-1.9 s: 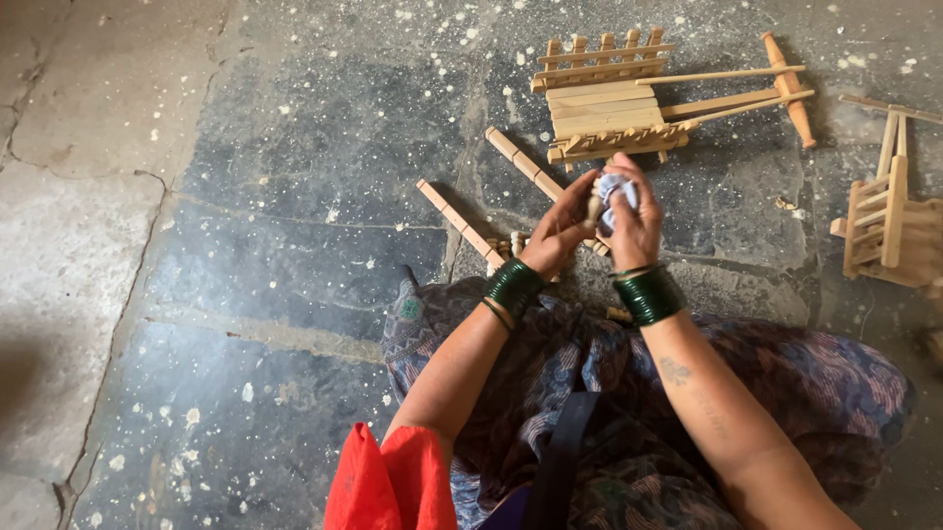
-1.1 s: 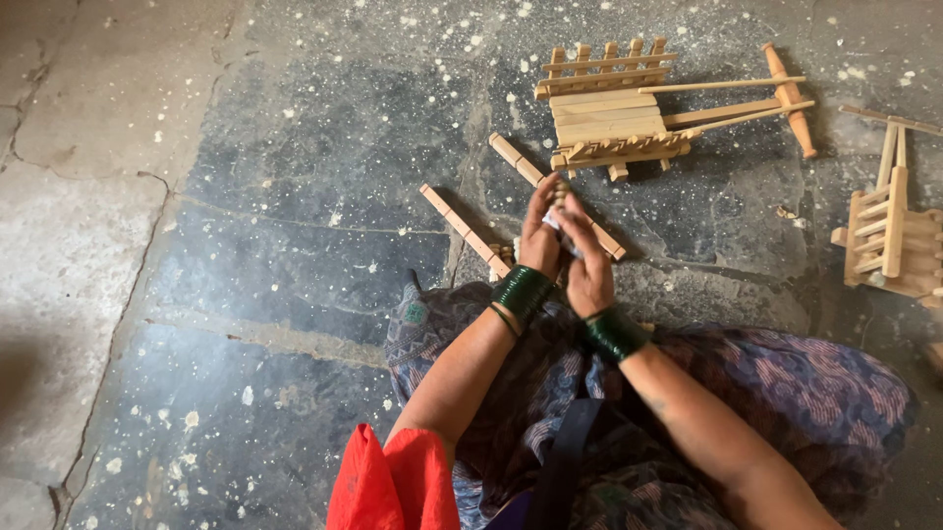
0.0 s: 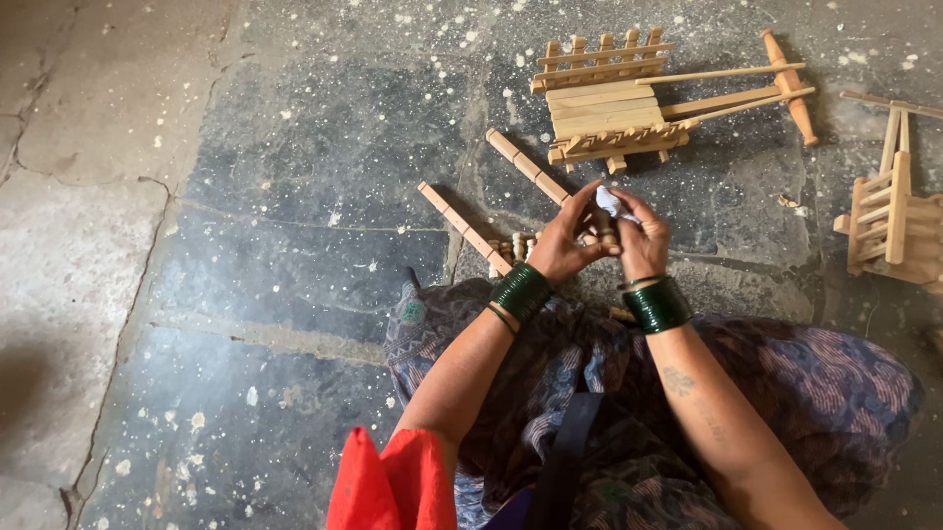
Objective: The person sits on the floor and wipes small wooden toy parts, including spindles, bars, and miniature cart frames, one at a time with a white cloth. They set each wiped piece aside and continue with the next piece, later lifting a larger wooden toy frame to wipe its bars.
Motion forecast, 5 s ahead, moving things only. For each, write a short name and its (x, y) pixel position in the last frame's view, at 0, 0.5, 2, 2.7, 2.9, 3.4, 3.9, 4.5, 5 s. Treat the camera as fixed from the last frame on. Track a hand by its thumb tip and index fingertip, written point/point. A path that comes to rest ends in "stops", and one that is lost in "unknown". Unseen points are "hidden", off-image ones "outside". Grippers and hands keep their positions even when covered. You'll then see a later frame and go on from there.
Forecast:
white cloth: (610, 202) (610, 217) (662, 208) (615, 216) (618, 213) (621, 213) (609, 211) stops
small turned wooden spindle: (606, 231) (594, 206) (591, 239) hidden hidden hidden hidden hidden hidden
left hand: (614, 256)/(599, 180) (596, 210)/(586, 180) (558, 195)/(550, 189) (600, 225)/(580, 192) (600, 233)/(584, 193) (608, 237)/(591, 202) (603, 227)/(583, 192) (595, 217)/(582, 185) (583, 207)/(574, 192)
right hand: (619, 214)/(612, 192) (625, 213)/(624, 200) (674, 202)/(677, 186) (617, 221)/(617, 206) (614, 222)/(615, 208) (620, 215)/(624, 203) (613, 232)/(613, 210) (620, 229)/(613, 209) (610, 230)/(620, 203)

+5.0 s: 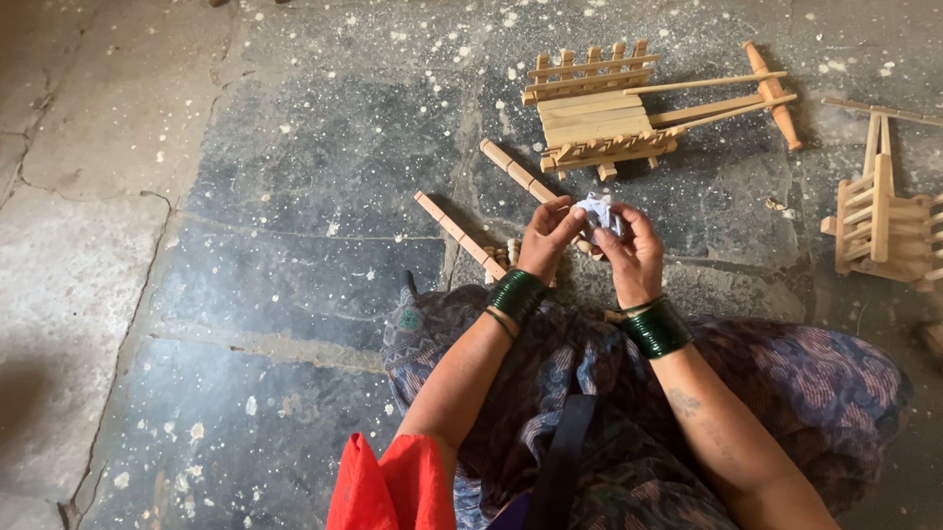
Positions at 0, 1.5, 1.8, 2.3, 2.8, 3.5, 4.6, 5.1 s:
left hand: (576, 213)/(568, 199) (572, 216)/(567, 217) (581, 220)/(577, 226) (580, 220)/(577, 208) (590, 229)/(587, 214) (578, 216)/(577, 202) (583, 229)/(585, 201) (584, 226)/(588, 209)
right hand: (603, 235)/(612, 209) (580, 247)/(587, 220) (573, 245)/(586, 225) (595, 236)/(599, 217) (605, 233)/(605, 219) (603, 233)/(602, 215) (599, 238)/(596, 215) (593, 246)/(592, 216)

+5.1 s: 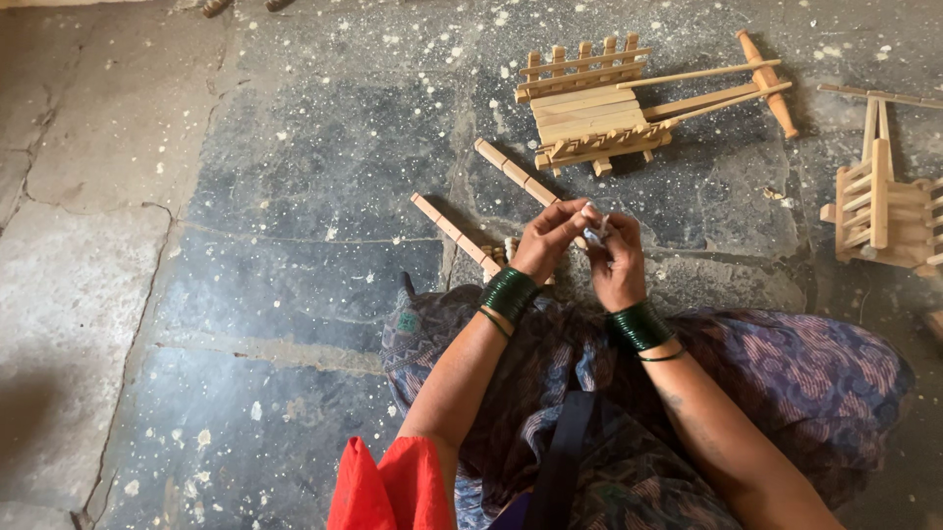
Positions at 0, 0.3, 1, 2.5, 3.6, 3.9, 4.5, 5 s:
white cloth: (595, 228) (605, 227) (596, 228) (608, 227) (619, 236) (613, 237) (612, 254) (616, 252)
small turned wooden spindle: (588, 215) (590, 222) (583, 221) (594, 233) (607, 233) stops
left hand: (581, 222)/(586, 205) (592, 230)/(580, 202) (589, 226)/(571, 197) (604, 246)/(585, 203) (611, 241)/(604, 224) (597, 241)/(597, 223) (591, 228)/(576, 232) (591, 234)/(587, 225)
right hand: (591, 241)/(589, 211) (594, 239)/(594, 211) (595, 243)/(590, 215) (599, 240)/(596, 217) (598, 238)/(608, 234) (596, 238)/(601, 230) (631, 225)/(614, 225) (635, 224)/(616, 226)

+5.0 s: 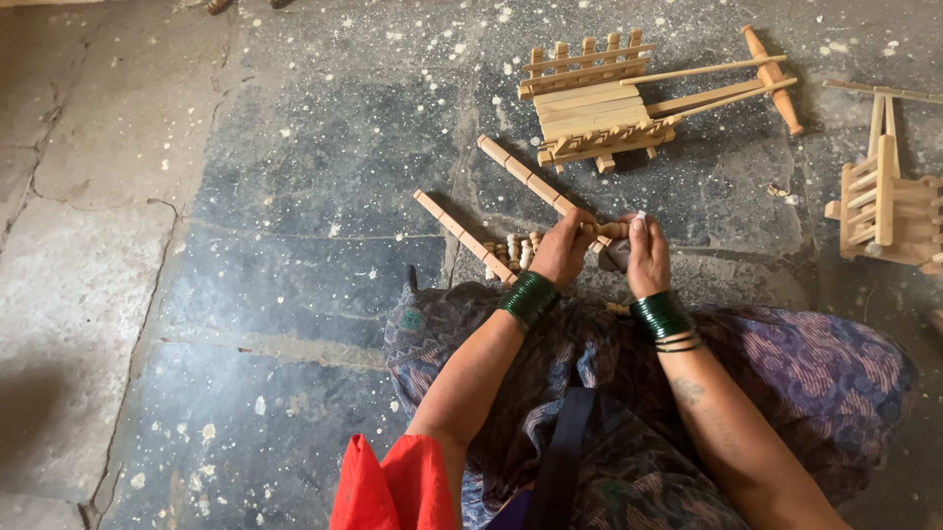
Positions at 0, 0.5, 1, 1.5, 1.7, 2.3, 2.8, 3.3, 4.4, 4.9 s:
white cloth: (619, 249) (631, 226) hidden hidden hidden (632, 277) (617, 253) (618, 252) (611, 239) (629, 225)
small turned wooden spindle: (610, 230) (572, 242) (582, 252) (579, 253) (579, 253) hidden hidden hidden hidden hidden
small turned wooden spindle: (622, 309) (622, 309) (619, 309) (629, 275) (633, 262) (617, 258) (604, 254) (600, 254) (594, 241) (611, 242)
left hand: (593, 231)/(590, 222) (584, 235)/(572, 232) (572, 241)/(578, 231) (586, 281)/(582, 261) (589, 282)/(587, 262) (614, 285)/(609, 220) (611, 276)/(601, 221) (608, 273)/(603, 239) (606, 265)/(590, 213) (620, 270)/(602, 221)
right hand: (638, 221)/(619, 223) (616, 228)/(623, 231) (607, 315)/(623, 327) (622, 280)/(603, 276) (642, 242)/(645, 265) (613, 263)/(605, 253) (606, 257)/(602, 240) (604, 247)/(593, 240) (608, 248)/(596, 232) (626, 231)/(623, 221)

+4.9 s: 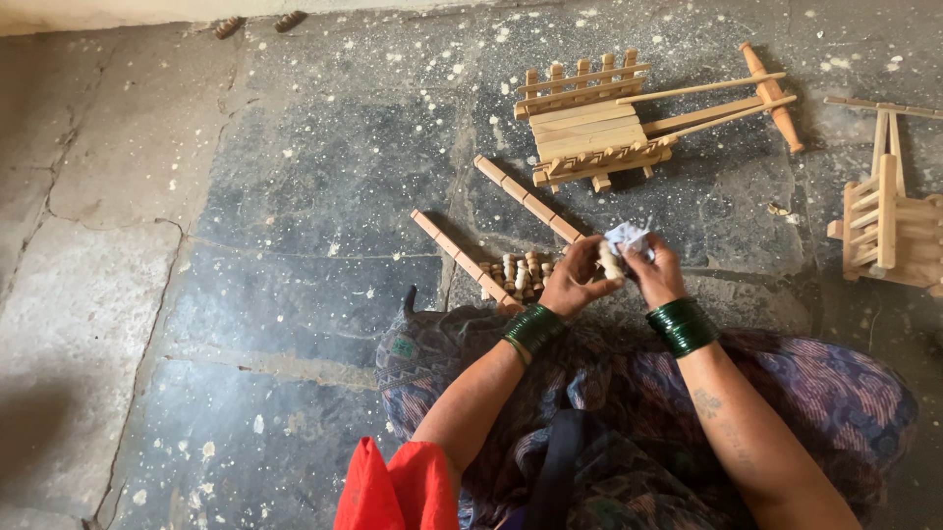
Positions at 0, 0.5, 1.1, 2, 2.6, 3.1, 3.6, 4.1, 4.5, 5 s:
small turned wooden spindle: (609, 261) (614, 261) (611, 258) (612, 261) (615, 255) (613, 254) (609, 253) (604, 257) (611, 262) (587, 243)
left hand: (619, 289)/(601, 238) (620, 289)/(607, 241) (615, 272)/(601, 238) (626, 293)/(601, 241) (631, 282)/(604, 233) (623, 270)/(604, 241) (623, 280)/(595, 227) (617, 273)/(585, 228) (626, 284)/(596, 227) (608, 261)/(570, 222)

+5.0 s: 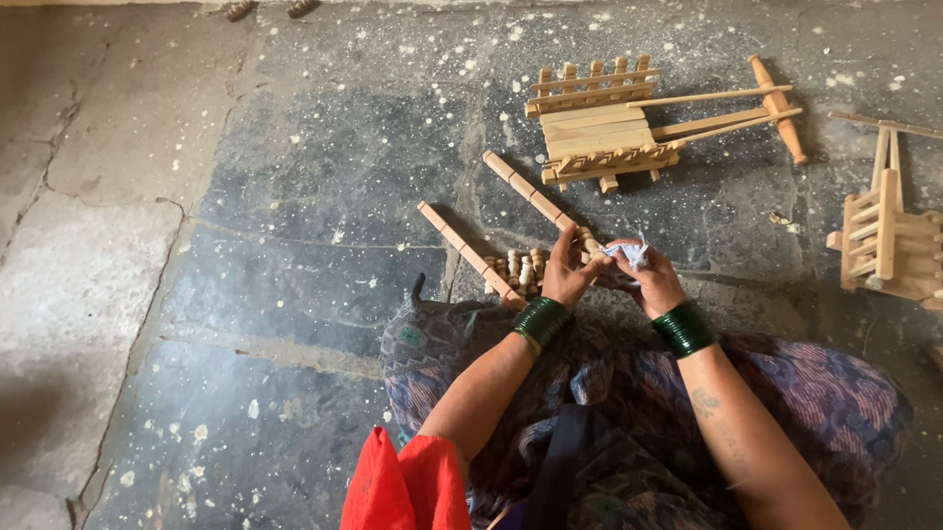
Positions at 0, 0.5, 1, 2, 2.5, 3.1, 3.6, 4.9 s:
white cloth: (628, 253) (636, 255) (647, 247) (638, 252) (637, 249) (629, 253) (638, 248) (646, 253)
small turned wooden spindle: (589, 244) (613, 261) (625, 262) (615, 253) (610, 248) (591, 257) (604, 249) (606, 252)
left hand: (609, 262)/(573, 223) (625, 288)/(603, 235) (634, 294)/(611, 241) (627, 280)/(608, 237) (625, 284)/(596, 229) (593, 254)/(581, 241) (590, 249)/(591, 244) (598, 252)/(602, 235)
right hand: (617, 258)/(611, 249) (619, 259)/(620, 245) (635, 248)/(638, 236) (631, 247)/(628, 237) (617, 265)/(615, 241) (607, 265)/(617, 244) (619, 253)/(625, 227) (631, 253)/(615, 253)

